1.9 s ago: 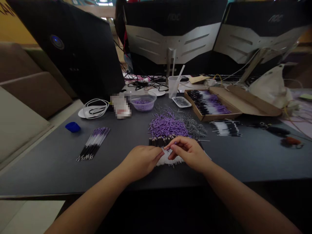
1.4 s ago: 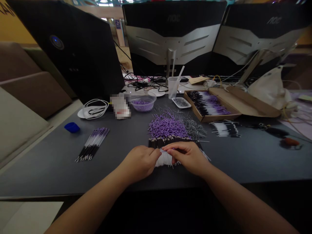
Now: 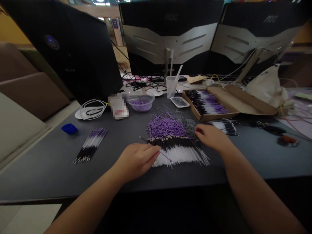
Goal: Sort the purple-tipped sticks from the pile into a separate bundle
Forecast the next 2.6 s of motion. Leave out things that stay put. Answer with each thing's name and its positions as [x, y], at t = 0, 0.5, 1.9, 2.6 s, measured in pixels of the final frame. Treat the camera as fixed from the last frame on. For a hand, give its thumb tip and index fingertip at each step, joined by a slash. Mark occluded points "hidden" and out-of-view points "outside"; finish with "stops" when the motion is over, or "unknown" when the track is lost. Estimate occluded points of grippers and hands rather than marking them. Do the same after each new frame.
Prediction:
thin purple-tipped stick: [157, 150] [157, 147] [162, 144] [164, 143]
left hand: [157, 154]/[160, 150] [155, 153]/[160, 147] [155, 153]/[162, 144] [155, 153]/[164, 143]
right hand: [197, 132]/[196, 133] [198, 128]/[199, 130] [178, 136]/[180, 136] [173, 145]/[171, 140]

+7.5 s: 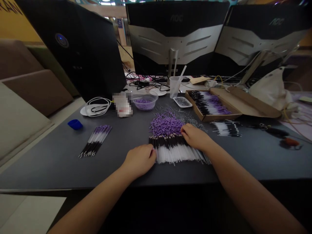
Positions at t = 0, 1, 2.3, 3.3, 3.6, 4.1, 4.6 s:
thin purple-tipped stick: hidden [151, 144] [165, 144] [169, 146] [168, 148] [168, 149] [162, 142]
left hand: [154, 150]/[151, 157] [153, 145]/[152, 150] [164, 147]/[164, 149] [167, 151]/[166, 153] [167, 152]/[165, 154] [162, 152]/[163, 155] [160, 147]/[162, 148]
right hand: [183, 133]/[182, 134] [185, 134]/[184, 134] [176, 142]/[174, 144] [181, 140]/[180, 142] [177, 142]/[175, 145] [175, 144]/[170, 146] [187, 135]/[184, 135]

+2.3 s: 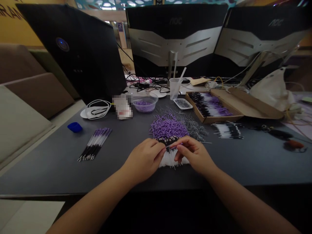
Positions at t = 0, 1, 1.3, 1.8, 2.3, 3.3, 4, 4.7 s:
left hand: [164, 151]/[164, 152] [167, 155]/[166, 156] [167, 155]/[165, 157] [163, 156]/[163, 159] [160, 151]/[162, 151] [166, 154]/[170, 149] [164, 157]/[172, 144] [163, 160]/[171, 150]
right hand: [176, 146]/[174, 147] [182, 143]/[181, 145] [178, 146]/[175, 149] [175, 147]/[170, 150] [188, 138]/[185, 138] [196, 134]/[194, 134] [191, 134]/[190, 131] [186, 136]/[185, 135]

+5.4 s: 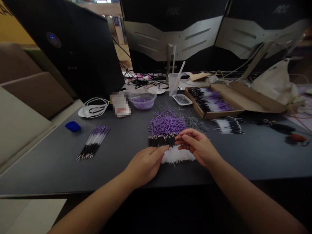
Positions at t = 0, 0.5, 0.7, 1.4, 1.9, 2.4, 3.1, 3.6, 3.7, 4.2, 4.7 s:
thin purple-tipped stick: [170, 146] [167, 147] [167, 139] [117, 134] [82, 144] stops
left hand: [162, 156]/[169, 147] [160, 154]/[166, 148] [154, 145]/[156, 143] [118, 117]/[117, 110] [95, 131]/[95, 128] [93, 127]/[91, 125] [158, 156]/[152, 159] [153, 151]/[150, 157] [152, 149]/[150, 156] [151, 148]/[149, 153] [153, 144]/[156, 141]
right hand: [182, 136]/[181, 136] [183, 137]/[181, 137] [187, 133]/[186, 134] [176, 148]/[177, 152] [175, 149]/[176, 154] [176, 148]/[176, 153] [181, 127]/[179, 128] [179, 128]/[179, 129] [180, 127]/[179, 128] [182, 127]/[179, 127] [188, 133]/[184, 134]

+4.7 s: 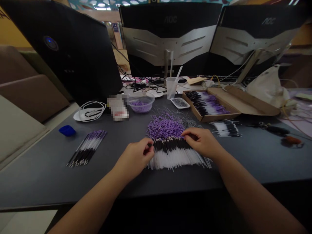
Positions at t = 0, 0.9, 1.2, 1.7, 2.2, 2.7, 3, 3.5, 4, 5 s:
thin purple-tipped stick: [150, 149] [161, 147] [163, 150] [164, 149] [165, 152] [166, 152] [166, 153] [166, 154] [166, 159] [165, 155]
left hand: [152, 148]/[154, 146] [156, 150]/[159, 148] [160, 154]/[164, 152] [160, 154]/[163, 153] [161, 157]/[167, 156] [162, 158]/[168, 156] [162, 159]/[169, 157] [160, 158]/[162, 158] [158, 160]/[164, 160] [158, 156]/[163, 154]
right hand: [186, 137]/[182, 137] [178, 142]/[178, 144] [173, 146]/[175, 145] [174, 146]/[172, 144] [174, 146]/[171, 146] [175, 147]/[172, 147] [176, 147]/[173, 148] [174, 155]/[175, 159] [173, 159]/[181, 170] [205, 140]/[202, 141]

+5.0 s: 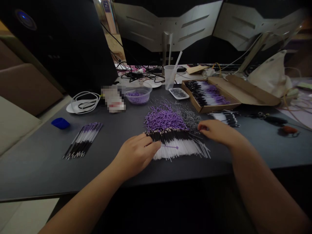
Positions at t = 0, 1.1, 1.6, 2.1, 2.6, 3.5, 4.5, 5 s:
thin purple-tipped stick: [162, 146] [164, 142] [165, 142] [165, 142] [166, 141] [164, 131] [85, 117] [72, 141]
left hand: [155, 148]/[159, 145] [155, 150]/[166, 141] [154, 150]/[166, 140] [155, 151]/[166, 140] [156, 151]/[166, 140] [148, 134]/[147, 133] [90, 114]/[88, 115] [89, 122]/[82, 123]
right hand: [203, 130]/[199, 132] [183, 127]/[185, 126] [182, 129]/[184, 129] [182, 129]/[183, 129] [179, 133]/[179, 131] [183, 127]/[183, 129] [169, 147]/[171, 151] [175, 141]/[178, 146]

